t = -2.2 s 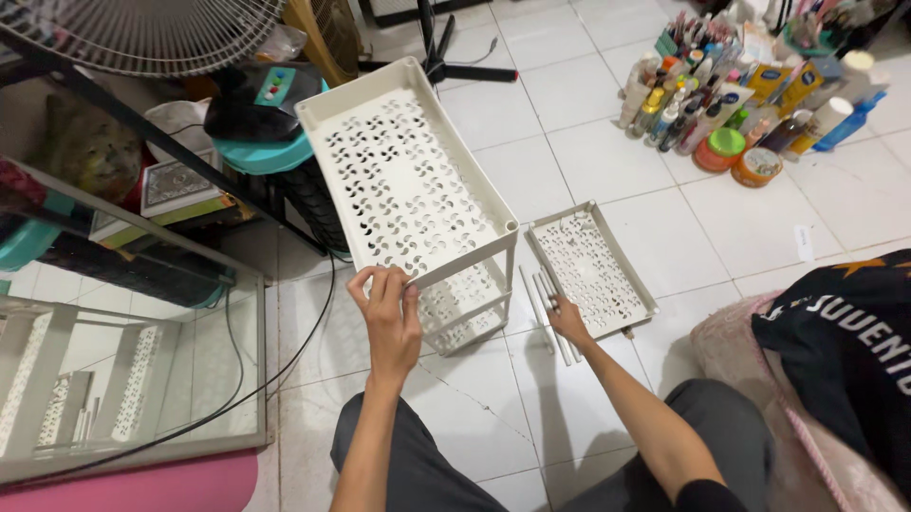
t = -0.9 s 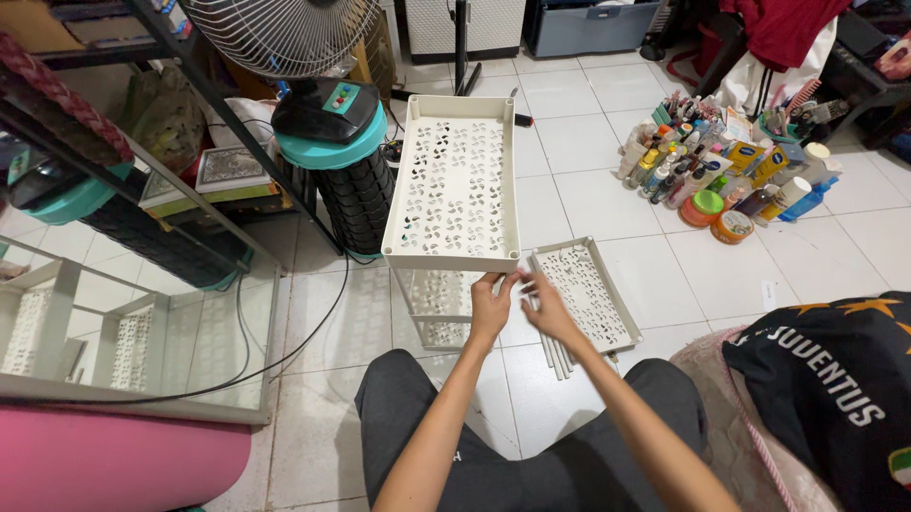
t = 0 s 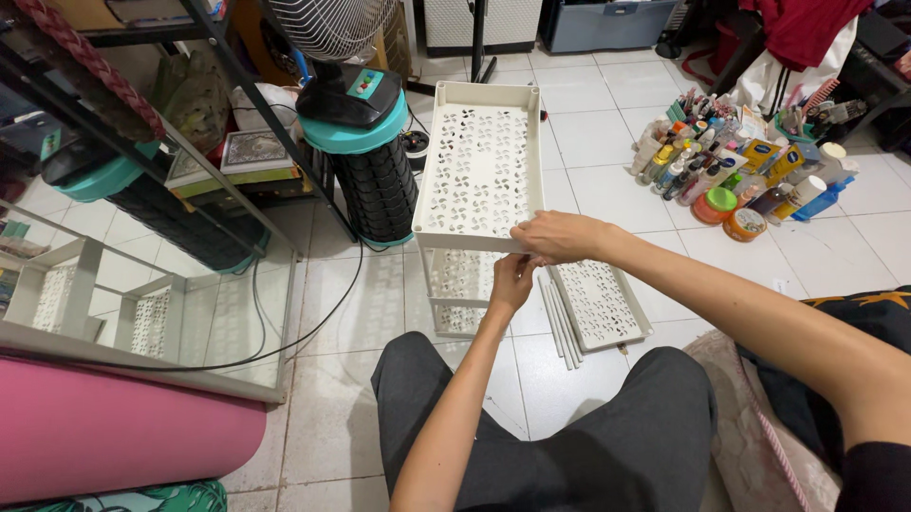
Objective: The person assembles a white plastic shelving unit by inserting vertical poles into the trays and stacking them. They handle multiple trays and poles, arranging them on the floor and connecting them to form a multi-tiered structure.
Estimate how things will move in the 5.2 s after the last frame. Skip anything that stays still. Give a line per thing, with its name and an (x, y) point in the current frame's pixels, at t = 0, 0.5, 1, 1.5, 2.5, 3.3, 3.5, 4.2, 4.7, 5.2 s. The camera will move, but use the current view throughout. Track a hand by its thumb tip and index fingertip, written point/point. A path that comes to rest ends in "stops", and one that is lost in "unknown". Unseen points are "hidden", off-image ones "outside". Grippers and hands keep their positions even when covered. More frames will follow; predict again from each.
white perforated tray: (481, 168) (490, 165) (500, 160) (502, 164) (503, 165) (494, 164) (497, 163) (504, 158) (513, 172) (478, 173)
white plastic shelving unit: (467, 284) (483, 279) (490, 277) (493, 287) (493, 284) (466, 279) (467, 279) (473, 263) (497, 266) (486, 258)
white perforated tray: (467, 273) (486, 272) (490, 270) (496, 284) (496, 275) (465, 269) (466, 270) (469, 253) (499, 250) (488, 244)
left hand: (538, 261)/(539, 259) (494, 286)/(461, 269) (463, 266)/(456, 239) (470, 265)/(468, 239) (445, 251)/(432, 240) (521, 268)/(522, 256) (521, 266)/(522, 247) (490, 272)/(493, 247) (414, 247)/(413, 230) (438, 237)/(400, 219)
right hand: (536, 268)/(529, 237) (556, 240)/(550, 239) (490, 244)/(468, 216) (479, 253)/(460, 224) (557, 253)/(556, 239) (526, 252)/(484, 225) (526, 244)/(481, 224) (541, 198)/(536, 194) (595, 227)/(644, 177) (564, 245)/(563, 239)

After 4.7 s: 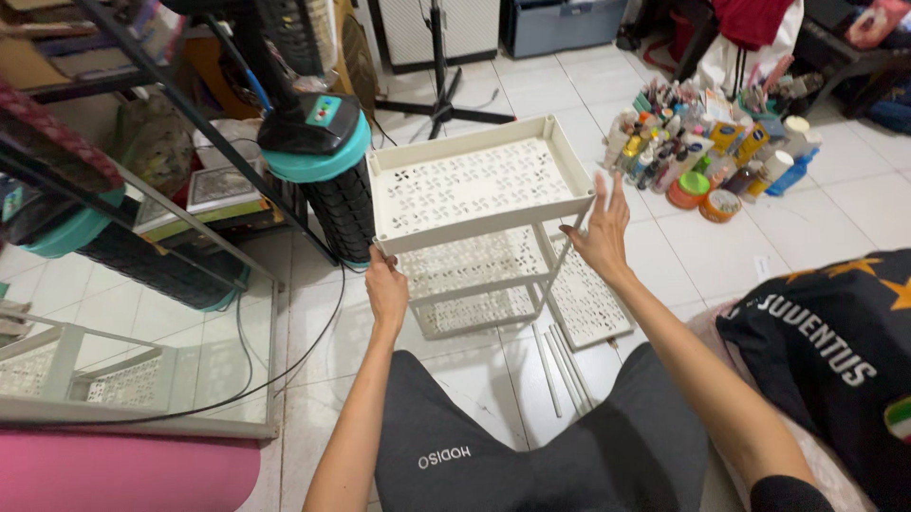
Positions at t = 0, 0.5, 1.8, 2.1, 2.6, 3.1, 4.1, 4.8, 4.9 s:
white perforated tray: (477, 182) (438, 188) (434, 194) (433, 199) (452, 194) (426, 202) (499, 148) (617, 225) (617, 237)
white plastic shelving unit: (470, 277) (446, 277) (437, 285) (439, 288) (471, 295) (449, 313) (443, 263) stops
white perforated tray: (470, 262) (447, 262) (432, 272) (435, 276) (471, 286) (442, 302) (445, 258) stops
left hand: (387, 267)/(384, 251) (406, 256)/(364, 244) (524, 242)/(561, 196) (515, 268)/(542, 243) (480, 284)/(504, 286) (496, 265)/(522, 216) (553, 270)/(595, 245) (588, 256)/(570, 244) (582, 262)/(573, 252)
right hand: (563, 228)/(602, 174) (537, 247)/(536, 242) (519, 265)/(517, 257) (520, 292)/(516, 274) (548, 244)/(561, 221) (508, 268)/(506, 260) (613, 234)/(584, 220) (693, 276)/(698, 251) (687, 284)/(691, 269)

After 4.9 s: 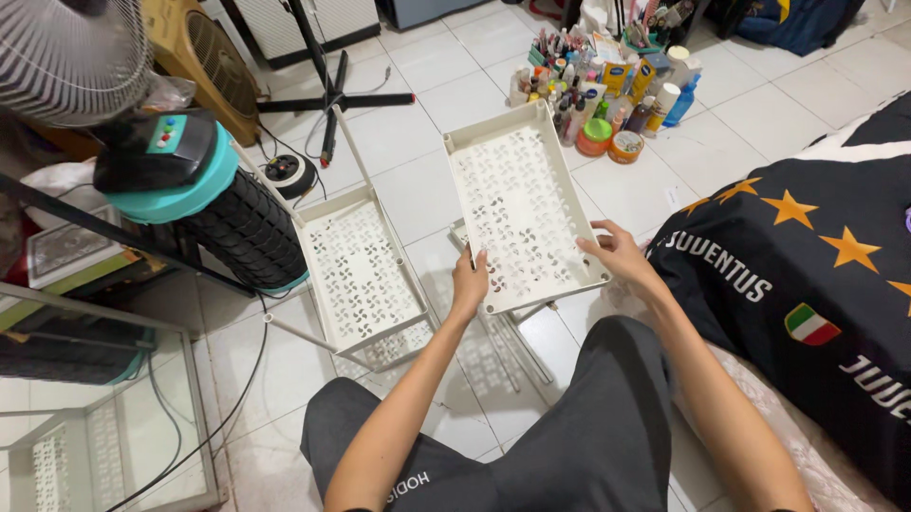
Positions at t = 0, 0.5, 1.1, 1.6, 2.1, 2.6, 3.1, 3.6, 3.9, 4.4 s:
white perforated tray: (524, 210) (529, 243) (507, 258) stops
bunch of white poles: (521, 348) (521, 348) (521, 348) (511, 340) (509, 335) (507, 324) (501, 333) (495, 344) stops
white plastic pole: hidden (409, 294) (409, 294) (409, 294) (409, 294) (409, 294) (409, 294) (413, 291) (416, 292) (398, 139)
left hand: (485, 251)/(476, 241) (462, 284)/(456, 288) (452, 327)/(451, 334) (480, 341)/(470, 342) (508, 382)/(487, 360) (507, 352)/(499, 334) (463, 359)/(458, 355) (416, 336)/(414, 316) (414, 332)/(415, 329) (419, 324)/(413, 325)
right hand: (587, 248)/(590, 231) (541, 284)/(538, 290) (497, 294)/(511, 288) (514, 378)/(560, 359) (523, 377)/(548, 359) (524, 352)/(529, 343) (493, 302)/(494, 299) (394, 290)/(406, 316) (405, 290)/(412, 319) (376, 193)/(396, 215)

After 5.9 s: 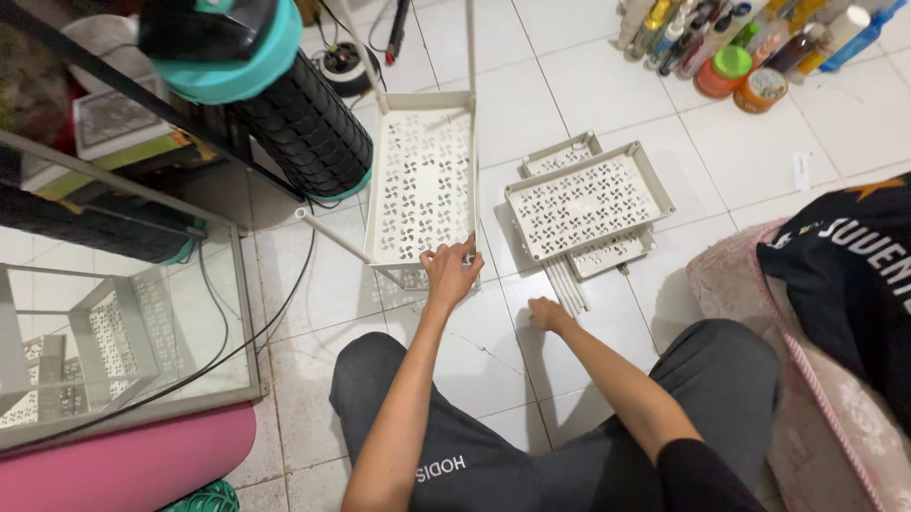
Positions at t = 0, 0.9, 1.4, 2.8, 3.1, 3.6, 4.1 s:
white plastic shelving unit: (424, 188) (393, 229) (392, 229) (394, 228) (394, 230) (390, 235) (402, 237)
white perforated tray: (424, 181) (391, 217) (388, 219) (394, 221) (393, 221) (389, 228) (402, 180)
white plastic pole: (471, 46) (487, 222) (479, 243) (553, 293) (555, 295) hidden hidden
left hand: (481, 255)/(474, 237) (391, 281)/(400, 254) (473, 284)/(471, 273) (478, 282)/(468, 280) (475, 290)/(466, 286) (454, 309)/(454, 297) (352, 226)/(356, 215)
right hand: (534, 316)/(531, 308) (485, 253)/(484, 237) (464, 245)/(467, 267) (537, 318)/(527, 292) (543, 310)/(547, 294) (520, 294)/(520, 280) (446, 249)/(461, 212)

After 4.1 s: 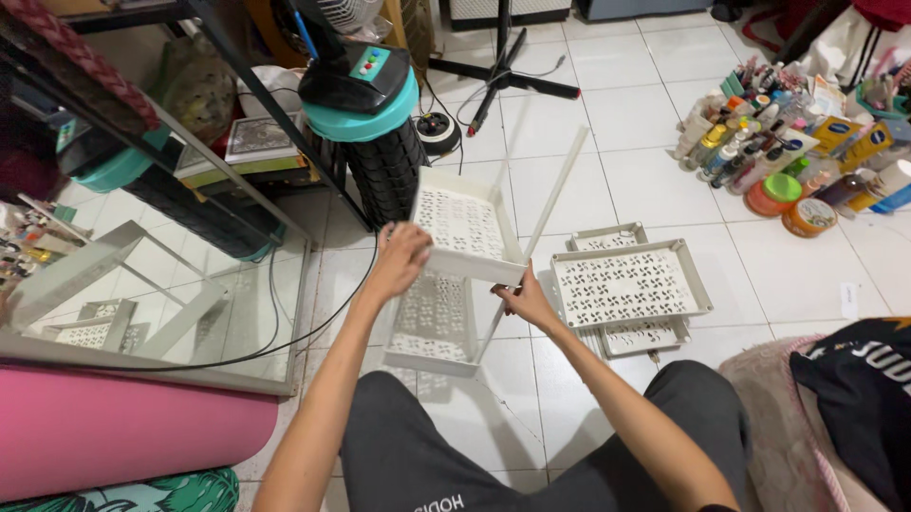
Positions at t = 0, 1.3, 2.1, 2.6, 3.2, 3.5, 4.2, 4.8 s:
white plastic shelving unit: (453, 277) (385, 263) (393, 252) (393, 246) (397, 240) (398, 237) (397, 241) (391, 247)
white perforated tray: (464, 228) (442, 250) (455, 254) stops
white plastic pole: (557, 192) (557, 192) (513, 293) (563, 300) (570, 389) (575, 364) (575, 361) hidden
left hand: (425, 251)/(430, 243) (461, 250)/(441, 254) (458, 275)/(441, 267) (455, 271)/(441, 260) (457, 266)/(440, 254) (457, 265)/(439, 254) (458, 265)/(439, 254) (457, 273)/(438, 265)
right hand: (498, 288)/(516, 259) (502, 273)/(512, 244) (467, 289)/(477, 286) (555, 301)/(560, 298) (564, 375)/(569, 350) (581, 398)/(581, 377) (567, 372)/(565, 362) (551, 366)/(549, 338)

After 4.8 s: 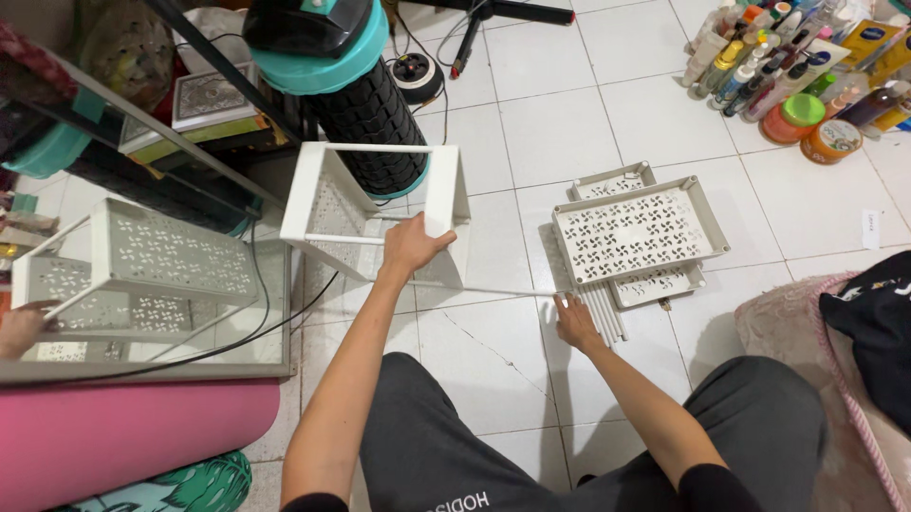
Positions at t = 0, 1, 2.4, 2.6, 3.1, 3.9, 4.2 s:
white plastic shelving unit: (377, 213) (421, 240) (427, 241) (428, 246) (434, 233) (455, 245) (460, 246)
white perforated tray: (447, 210) (479, 233) (486, 240) (488, 243) (486, 223) (456, 232) (460, 235)
white plastic pole: (512, 292) (549, 317) (563, 330) (568, 328) (586, 309) hidden hidden
left hand: (454, 238)/(432, 229) (486, 289)/(451, 245) (493, 319)/(500, 281) (495, 320)/(502, 282) (502, 295)/(501, 261) (489, 319)/(453, 275) (498, 321)/(452, 279)
right hand: (559, 324)/(556, 295) (485, 317)/(491, 313) (552, 316)/(546, 286) (567, 329)/(558, 304) (584, 337)/(583, 314) (536, 254)/(560, 233) (527, 280)/(550, 254)

